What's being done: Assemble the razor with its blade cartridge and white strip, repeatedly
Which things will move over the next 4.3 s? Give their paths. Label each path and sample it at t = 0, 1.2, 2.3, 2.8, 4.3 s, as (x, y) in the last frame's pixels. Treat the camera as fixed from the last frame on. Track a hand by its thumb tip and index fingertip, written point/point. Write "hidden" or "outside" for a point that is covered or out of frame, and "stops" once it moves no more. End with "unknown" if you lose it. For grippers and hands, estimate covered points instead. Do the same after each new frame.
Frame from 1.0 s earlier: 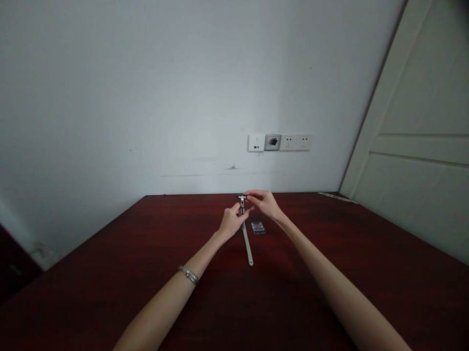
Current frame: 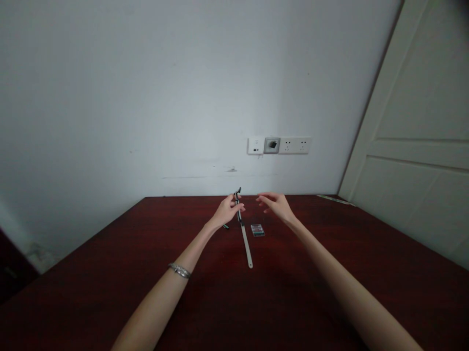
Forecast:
silver and black razor: (239, 209) (238, 218) (235, 236) stops
left hand: (244, 204)/(242, 199) (228, 200)/(229, 209) (218, 201)/(219, 212) (218, 203)/(218, 212) (222, 225)/(226, 224)
right hand: (259, 197)/(257, 197) (236, 227)/(241, 231) (232, 246)/(236, 244) (233, 244)/(235, 242) (258, 210)/(263, 218)

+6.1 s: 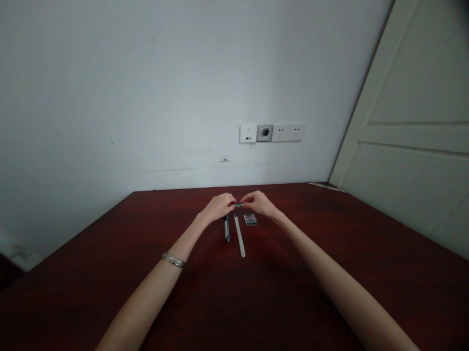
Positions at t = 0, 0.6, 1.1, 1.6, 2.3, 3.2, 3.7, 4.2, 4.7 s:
green blade cartridge: (238, 205) (239, 206) (236, 209) (238, 211) (233, 192) (239, 190) (243, 194) (248, 207) (249, 217)
left hand: (235, 205)/(237, 206) (236, 207)/(238, 207) (235, 207)/(237, 208) (237, 210)/(238, 212) (232, 193)/(233, 193) (235, 193)/(233, 187) (237, 199)/(239, 195) (243, 211)/(244, 209) (243, 216)/(245, 218)
right hand: (242, 205)/(240, 204) (243, 205)/(241, 204) (242, 206)/(238, 206) (241, 206)/(237, 207) (240, 196)/(239, 195) (245, 194)/(244, 193) (249, 197)/(247, 197) (254, 209)/(252, 210) (256, 217)/(255, 218)

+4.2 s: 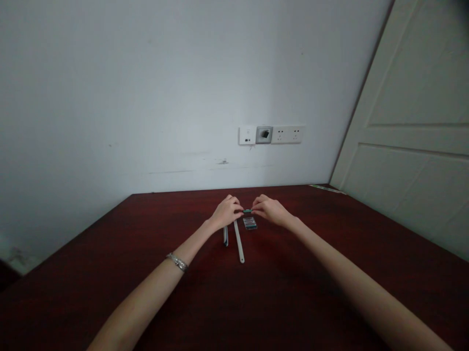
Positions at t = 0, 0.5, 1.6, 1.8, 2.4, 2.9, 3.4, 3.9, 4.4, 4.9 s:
silver and black razor: (226, 233) (226, 233) (226, 233) (226, 233) (226, 233) (225, 232) (231, 218) (257, 209) (298, 208) (311, 219)
green blade cartridge: (247, 211) (249, 220) (249, 221) hidden hidden hidden hidden hidden hidden hidden
left hand: (243, 214)/(244, 212) (243, 219)/(244, 221) (242, 217)/(243, 222) (238, 214)/(239, 217) (226, 224)/(220, 227) (226, 226)/(222, 230) (234, 210)/(229, 213) (256, 202)/(252, 207) (254, 197)/(252, 203) (237, 207)/(236, 210)
right hand: (253, 213)/(252, 213) (256, 220)/(255, 222) (255, 221)/(254, 221) (255, 217)/(255, 219) (256, 227)/(256, 229) (257, 229)/(257, 233) (245, 218)/(249, 228) (253, 221)/(260, 223) (294, 215)/(301, 221) (309, 227)/(318, 232)

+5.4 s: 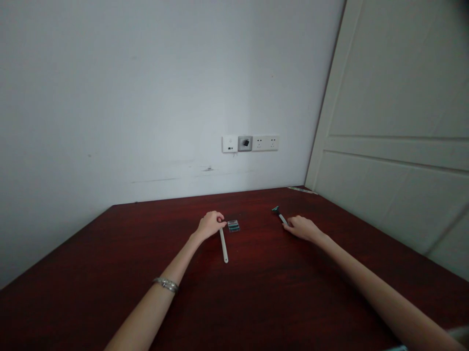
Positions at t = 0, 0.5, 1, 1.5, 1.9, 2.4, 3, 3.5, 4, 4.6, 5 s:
long white strip: (224, 242) (224, 242) (223, 243) (225, 242) (222, 238) (246, 221) (298, 220) (294, 221) stops
clear cartridge case: (234, 225) (234, 225) (234, 225) (234, 225) (234, 225) (234, 225) (233, 224) (233, 225) (236, 224) (273, 241) (293, 222)
left hand: (224, 223)/(224, 221) (224, 232)/(218, 233) (223, 235)/(220, 233) (224, 234)/(219, 232) (220, 224)/(216, 231) (221, 212)/(220, 215) (233, 233)/(231, 221) (233, 233)/(230, 223) (237, 232)/(233, 223) (272, 254)/(270, 238) (274, 245)/(267, 221)
right hand: (283, 224)/(291, 229) (275, 221)/(284, 227) (258, 231)/(268, 238) (232, 248)/(241, 247) (224, 246)/(230, 246) (251, 232)/(256, 234) (302, 227)/(309, 233) (297, 227)/(305, 233) (298, 221)/(305, 225) (280, 257)/(271, 240) (297, 232)/(288, 219)

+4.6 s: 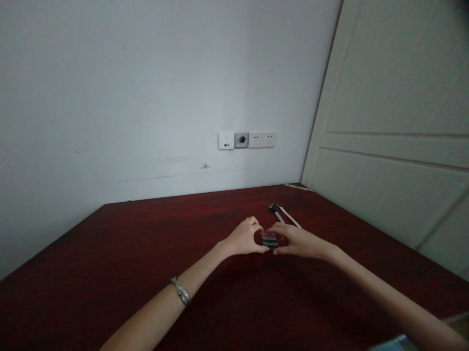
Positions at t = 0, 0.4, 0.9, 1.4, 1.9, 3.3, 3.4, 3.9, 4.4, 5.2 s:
clear cartridge case: (269, 239) (289, 220) (296, 210) (293, 213) stops
left hand: (269, 252)/(266, 236) (270, 243)/(264, 219) (261, 237)/(257, 223) (247, 232)/(244, 220) (208, 219)/(204, 211) (197, 221)/(196, 217) stops
right hand: (276, 255)/(267, 238) (294, 229)/(284, 216) (303, 217)/(293, 211) unknown

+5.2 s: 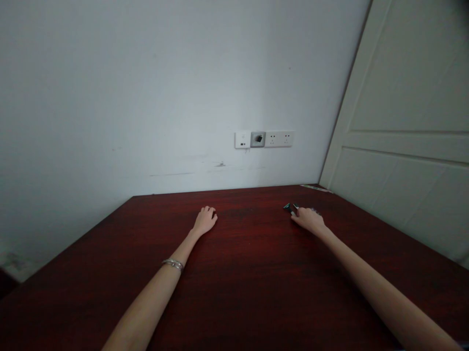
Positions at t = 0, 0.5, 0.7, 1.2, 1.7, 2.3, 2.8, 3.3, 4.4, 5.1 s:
silver and black razor: (294, 212) (280, 206) (261, 204) (250, 207) (216, 219) (210, 225) (211, 224) (213, 224) (216, 224) (217, 223)
long white strip: (305, 219) (305, 219) (305, 219) (305, 219) (305, 219) (305, 219) (304, 219) (250, 226) (228, 230) (229, 230)
left hand: (216, 214)/(216, 212) (226, 208)/(226, 210) (246, 204)/(246, 208) (251, 203)/(250, 209) (218, 214)/(215, 219) (211, 221)/(207, 226) (213, 219)/(209, 224) (216, 218)/(212, 223) (218, 219)/(213, 220) (209, 205)/(209, 213)
right hand: (292, 216)/(298, 219) (279, 209)/(284, 212) (264, 208)/(269, 212) (250, 212)/(255, 211) (300, 212)/(305, 216) (306, 220)/(313, 223) (304, 221)/(306, 224) (251, 228)/(252, 229) (228, 228)/(231, 229) (312, 211)/(320, 205)

